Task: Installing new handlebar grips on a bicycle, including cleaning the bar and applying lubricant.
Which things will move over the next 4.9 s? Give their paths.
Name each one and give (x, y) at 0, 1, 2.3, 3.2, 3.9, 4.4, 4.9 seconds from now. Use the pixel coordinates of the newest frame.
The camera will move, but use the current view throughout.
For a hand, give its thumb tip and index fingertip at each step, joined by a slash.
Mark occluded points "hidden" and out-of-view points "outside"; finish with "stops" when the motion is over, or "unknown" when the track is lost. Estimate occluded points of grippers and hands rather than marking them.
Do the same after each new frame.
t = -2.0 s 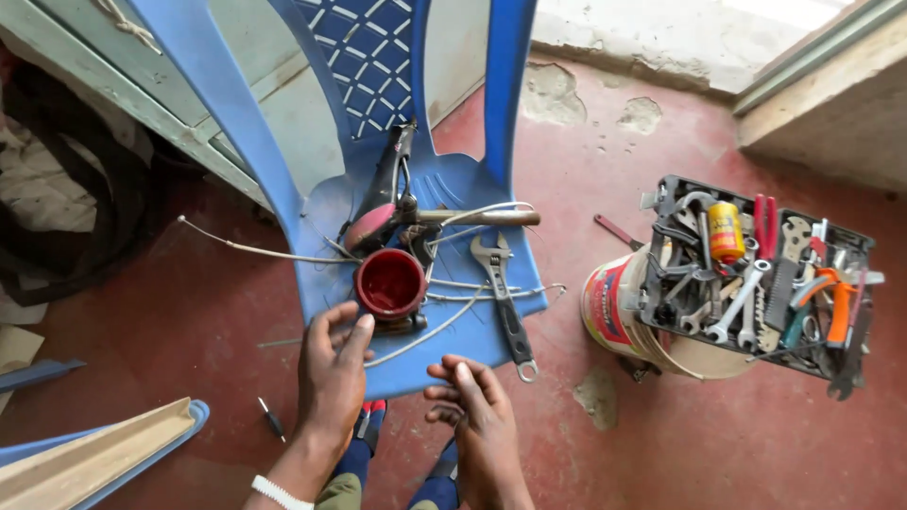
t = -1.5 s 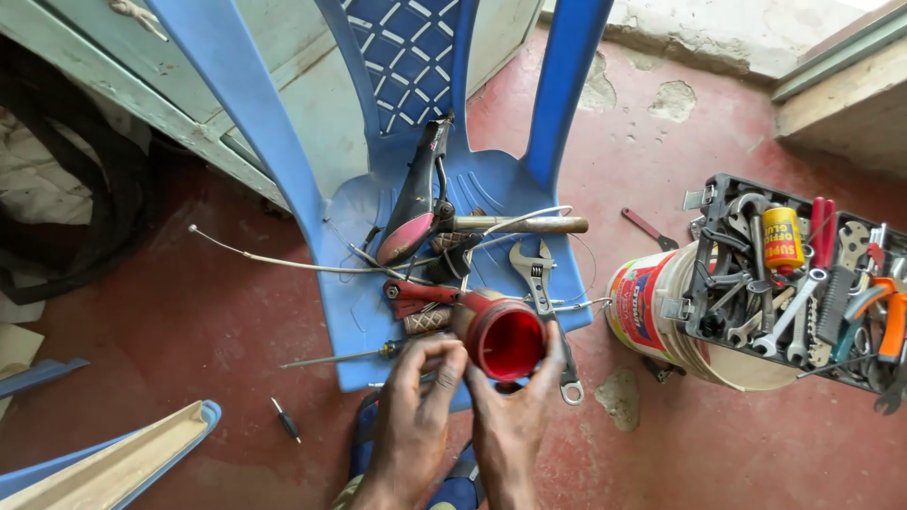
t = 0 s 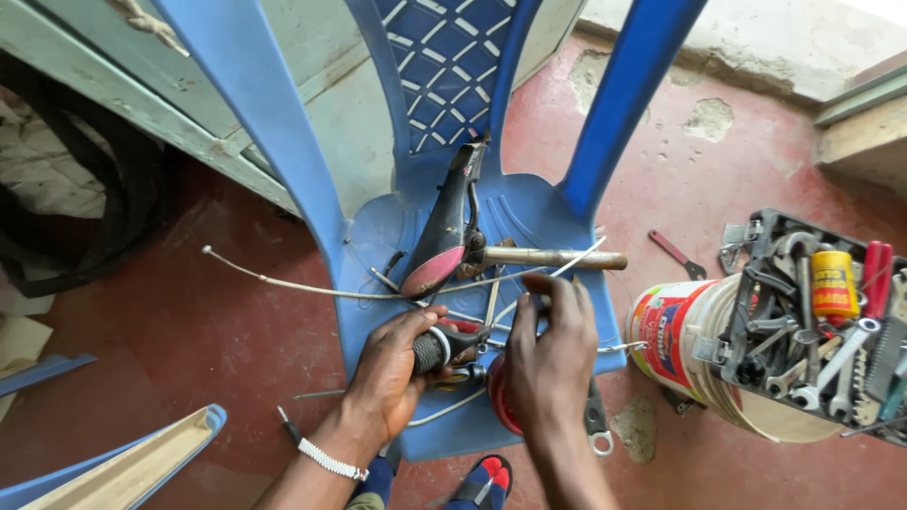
black twist shifter with white cable: (441, 348) (398, 338) (451, 371) (526, 416) outside outside hidden
tan waffle-pattern handlebar grip: hidden hidden hidden (609, 358) outside outside hidden
tan waffle-pattern handlebar grip: (436, 349) (436, 349) hidden (582, 364) outside hidden hidden
left hand: (427, 317)/(444, 308) (412, 338)/(407, 332) (465, 330)/(468, 341) (524, 366)/(547, 340) outside/(648, 492) outside unknown
right hand: (525, 299)/(525, 282) (494, 299)/(481, 283) (451, 286)/(465, 291) (618, 307)/(586, 289) outside/(786, 475) outside unknown

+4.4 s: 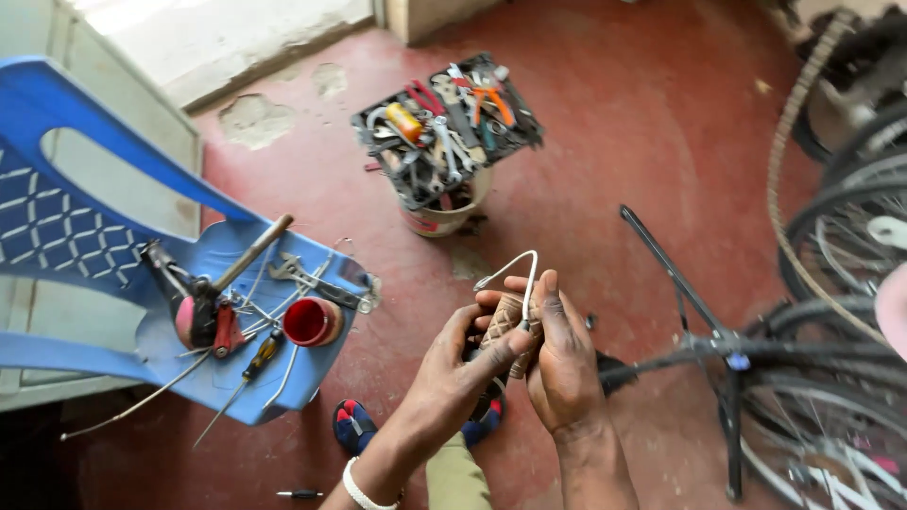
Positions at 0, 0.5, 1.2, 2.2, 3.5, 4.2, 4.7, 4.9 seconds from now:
black twist shifter with white cable: (518, 424) outside outside hidden outside outside outside outside
tan waffle-pattern handlebar grip: (524, 347) outside outside hidden outside outside outside outside
tan waffle-pattern handlebar grip: (500, 329) outside outside hidden outside outside outside outside
left hand: (517, 342)/(511, 315) outside outside outside outside outside outside outside
right hand: (560, 279)/(510, 280) outside/(732, 498) outside outside outside outside outside outside

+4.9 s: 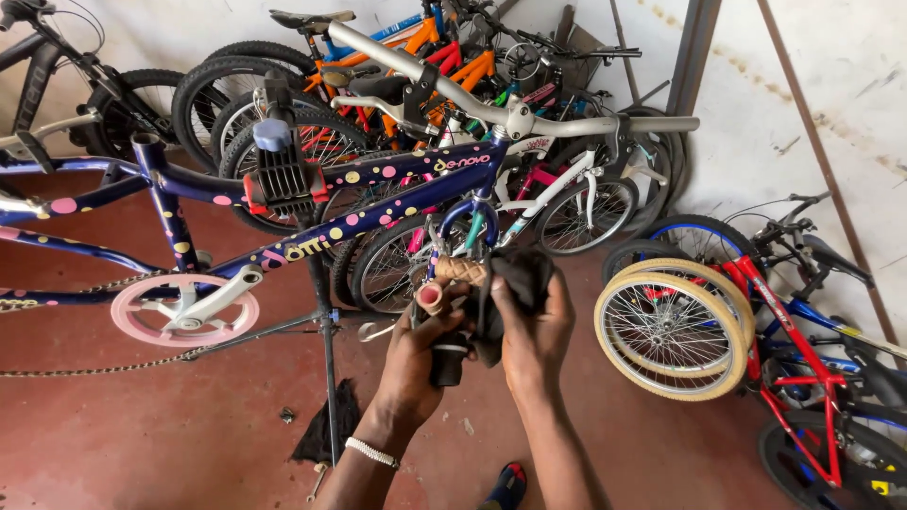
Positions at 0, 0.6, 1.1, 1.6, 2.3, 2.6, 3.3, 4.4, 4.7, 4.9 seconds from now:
black twist shifter with white cable: (448, 360) (465, 343) hidden hidden hidden hidden hidden (453, 341) (467, 355) (471, 360)
tan waffle-pattern handlebar grip: (462, 271) (455, 269) (491, 305) (498, 314) (507, 326) (510, 331) (513, 359) (476, 289) (489, 306) (498, 304)
tan waffle-pattern handlebar grip: (435, 297) (434, 287) (455, 298) (453, 289) (485, 304) (491, 321) (503, 322) (457, 289) (464, 287) (471, 296)
dark cleaning cloth: (510, 295) (489, 291) (498, 329) (504, 297) (506, 322) (502, 376) (502, 366) (512, 370) (513, 361) (512, 347)
left hand: (451, 318)/(450, 279) (462, 280)/(463, 301) (487, 295)/(480, 304) (488, 288)/(476, 293) (507, 318)/(499, 323) (519, 333)/(510, 338) (514, 334)/(509, 349) (484, 285)/(478, 287) (493, 295)/(493, 297) (496, 306)/(498, 305)
right hand: (497, 288)/(512, 262) (464, 285)/(478, 294) (518, 268)/(503, 297) (503, 277)/(499, 291) (496, 270)/(496, 279) (529, 274)/(515, 291) (522, 272)/(513, 292) (582, 286)/(572, 281) (529, 309)/(520, 277) (492, 310)/(507, 281)

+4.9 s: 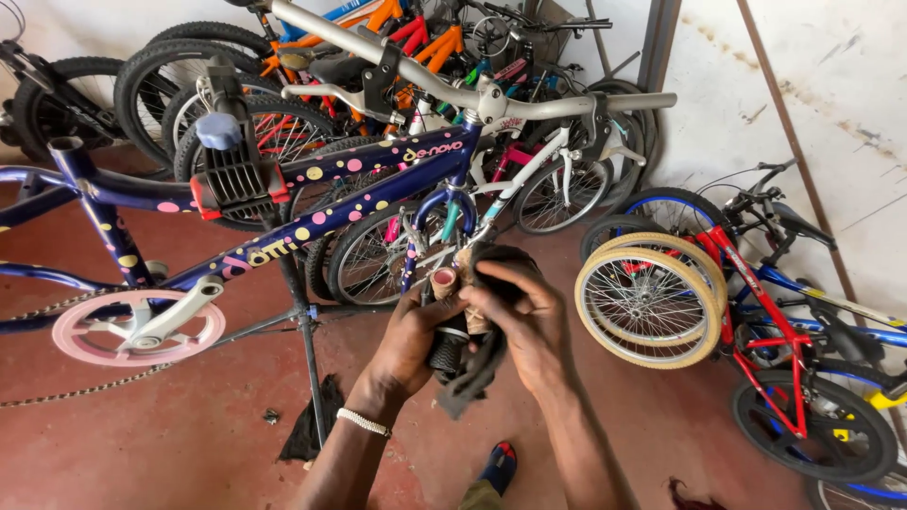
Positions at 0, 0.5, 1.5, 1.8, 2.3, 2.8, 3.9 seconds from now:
tan waffle-pattern handlebar grip: (472, 290) (470, 291) (489, 293) (480, 286) (506, 270) (486, 302) hidden
dark cleaning cloth: (489, 333) (467, 366) (472, 346) (471, 361) (485, 316) (463, 386) (464, 355)
left hand: (470, 293)/(472, 292) (476, 292)/(467, 290) (491, 295)/(484, 284) (481, 282)/(473, 279) (459, 291)/(460, 278) (414, 265)/(449, 284) (483, 307)/(478, 287)
right hand: (466, 298)/(479, 267) (489, 286)/(495, 268) (525, 254)/(502, 259) (474, 265)/(468, 266) (509, 263)/(502, 262) (508, 266)/(477, 270) (490, 274)/(479, 278)

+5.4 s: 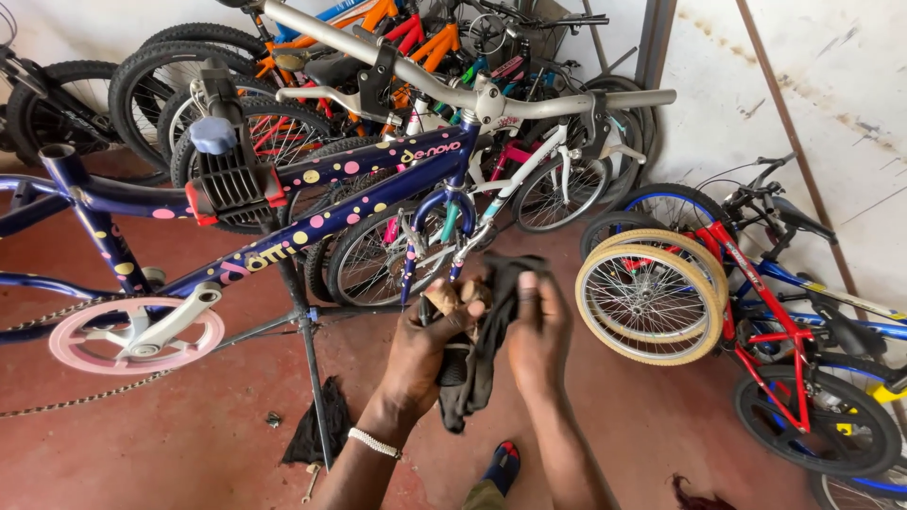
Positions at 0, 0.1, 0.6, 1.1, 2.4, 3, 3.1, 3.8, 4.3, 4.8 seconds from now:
black twist shifter with white cable: (453, 363) (453, 358) hidden hidden (454, 341) (551, 272) (565, 263) (563, 240) (556, 225) (502, 251)
tan waffle-pattern handlebar grip: (472, 295) (479, 288) (459, 285) (477, 293) (479, 265) (570, 229) (589, 208) (650, 174) (673, 149) (573, 203)
tan waffle-pattern handlebar grip: (446, 300) (448, 305) (432, 291) (454, 303) (457, 296) (530, 213) (535, 212) (561, 210) hidden hidden
dark cleaning cloth: (489, 333) (501, 322) (467, 333) (474, 294) (491, 362) (547, 313) (555, 312) (602, 280) (566, 242) (535, 281)
left hand: (483, 311)/(473, 293) (475, 299)/(467, 274) (469, 295)/(460, 288) (488, 305)/(477, 289) (436, 274)/(467, 273) (535, 206)/(562, 209) (532, 195)/(570, 201) (544, 196)/(547, 187) (547, 167)/(546, 161) (484, 203)/(495, 202)
right hand: (529, 274)/(512, 287) (566, 281)/(549, 273) (475, 263)/(479, 283) (507, 273)/(484, 282) (516, 290)/(524, 266) (574, 241)/(560, 224) (606, 217)/(585, 210) (680, 177)/(647, 179) (694, 138)/(684, 143) (560, 164)/(566, 167)

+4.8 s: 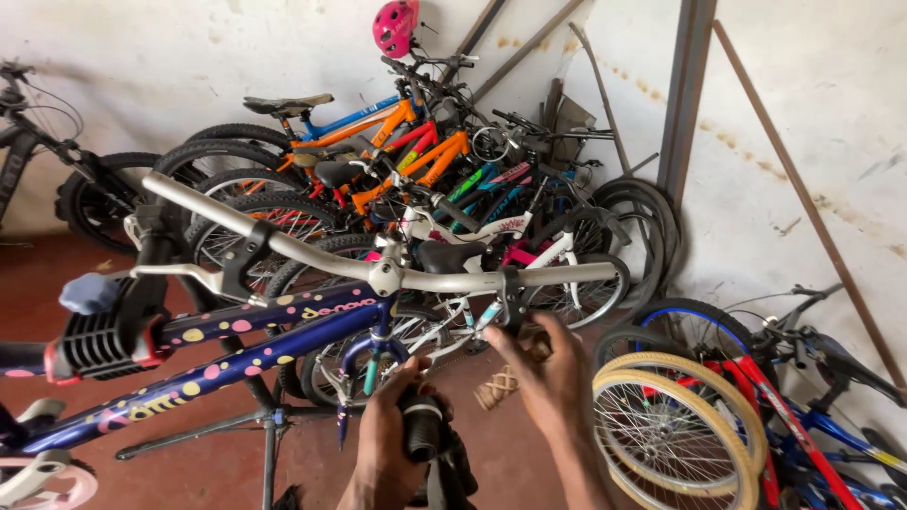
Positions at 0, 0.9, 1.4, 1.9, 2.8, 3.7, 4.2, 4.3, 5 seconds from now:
black twist shifter with white cable: (421, 425) (373, 436) (401, 458) (470, 440) (501, 451) (545, 452) (618, 449) (623, 445) (588, 384)
tan waffle-pattern handlebar grip: (506, 381) (469, 327) (488, 321) outside outside outside outside outside (640, 507)
tan waffle-pattern handlebar grip: hidden (378, 382) hidden hidden (415, 387) (473, 354) (493, 348) (495, 348) (509, 354)
dark cleaning cloth: (451, 470) (403, 458) (412, 497) (406, 496) (395, 493) (440, 450) (466, 431) (465, 428) (475, 450)
silver bicycle handlebar: (385, 276) (402, 288) (436, 281) (446, 261) (446, 261) (445, 250) (438, 244) (439, 242) (449, 244)
left hand: (409, 365)/(426, 361) (323, 361)/(374, 338) (351, 374)/(405, 358) (478, 439)/(464, 367) (421, 336)/(447, 369) (506, 294)/(500, 332) (520, 292)/(513, 311) (523, 291)/(515, 313) (537, 296)/(532, 321)
right hand: (491, 338)/(508, 333) (504, 277)/(472, 265) (490, 273)/(467, 282) (459, 461)/(459, 433) (537, 451)/(499, 443) (609, 461)/(505, 415) (680, 465)/(567, 420) (690, 456)/(571, 413) (651, 399)/(553, 379)

